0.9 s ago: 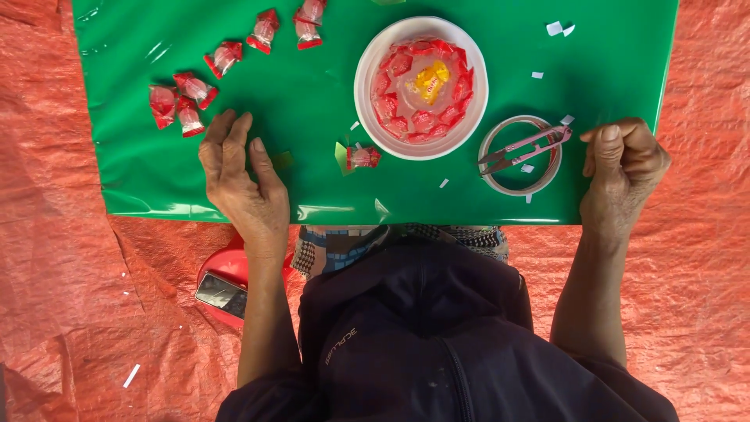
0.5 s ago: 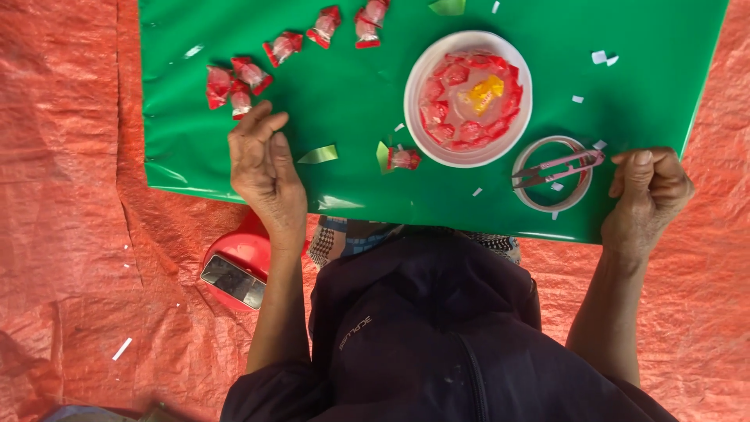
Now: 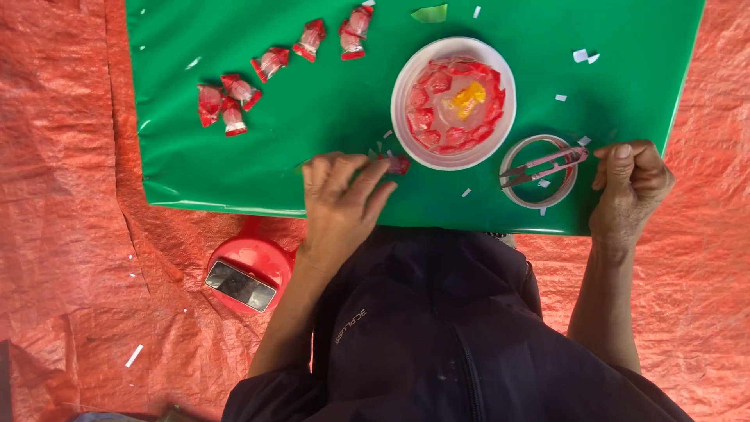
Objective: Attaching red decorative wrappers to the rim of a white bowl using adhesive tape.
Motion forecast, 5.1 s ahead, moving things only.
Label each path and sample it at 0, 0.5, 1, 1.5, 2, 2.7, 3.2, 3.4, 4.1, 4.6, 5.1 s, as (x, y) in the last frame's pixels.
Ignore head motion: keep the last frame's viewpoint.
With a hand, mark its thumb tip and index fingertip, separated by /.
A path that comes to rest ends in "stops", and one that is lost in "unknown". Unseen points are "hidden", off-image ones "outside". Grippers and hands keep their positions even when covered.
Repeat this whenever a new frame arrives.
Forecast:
red-wrapped candy: (396, 165) (394, 161) (409, 185) (463, 232) (462, 227) (482, 222) (483, 221) (495, 215) (530, 195) (527, 195) (524, 195)
left hand: (394, 178)/(383, 160) (394, 160)/(392, 150) (397, 188)/(410, 173) (463, 238)/(476, 198) (462, 232)/(475, 212) (478, 222)/(478, 229) (480, 222)/(483, 221) (430, 179)/(435, 168) (401, 71)/(396, 54) (396, 103)/(391, 74) (402, 136)/(387, 121)
right hand: (624, 145)/(602, 164) (629, 147)/(604, 164) (652, 167)/(625, 177) (473, 233)/(478, 223) (476, 221)/(476, 220) (490, 217)/(491, 212) (492, 219)/(495, 219) (510, 207)/(509, 209) (554, 190)/(550, 191) (547, 192)/(549, 193) (543, 190)/(546, 191)

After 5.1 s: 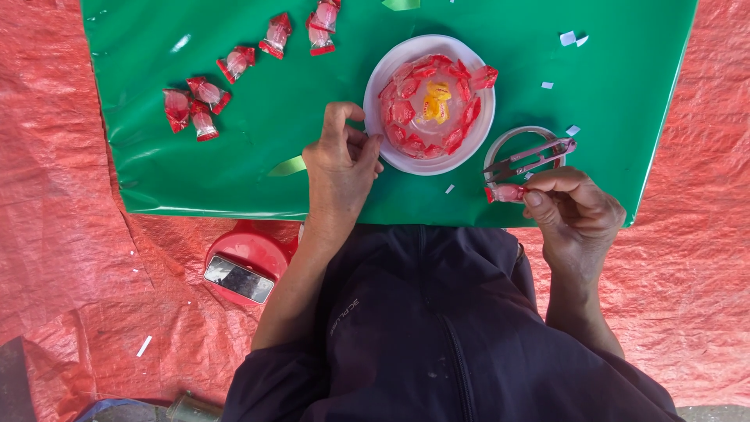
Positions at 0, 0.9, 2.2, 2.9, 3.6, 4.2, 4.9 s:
red-wrapped candy: (506, 193) (479, 170) (421, 129) (418, 129) (416, 130) stops
left hand: (380, 135)/(362, 121) (414, 122)/(384, 104) (389, 125)/(406, 124) (395, 137)/(409, 140) (397, 137)/(408, 141) (393, 134)/(400, 133) (395, 136)/(398, 138)
right hand: (526, 188)/(529, 189) (497, 165)/(505, 170) (424, 121)/(442, 127) (426, 117)/(436, 125) (425, 119)/(435, 127) (420, 122)/(429, 127) (422, 122)/(440, 129)

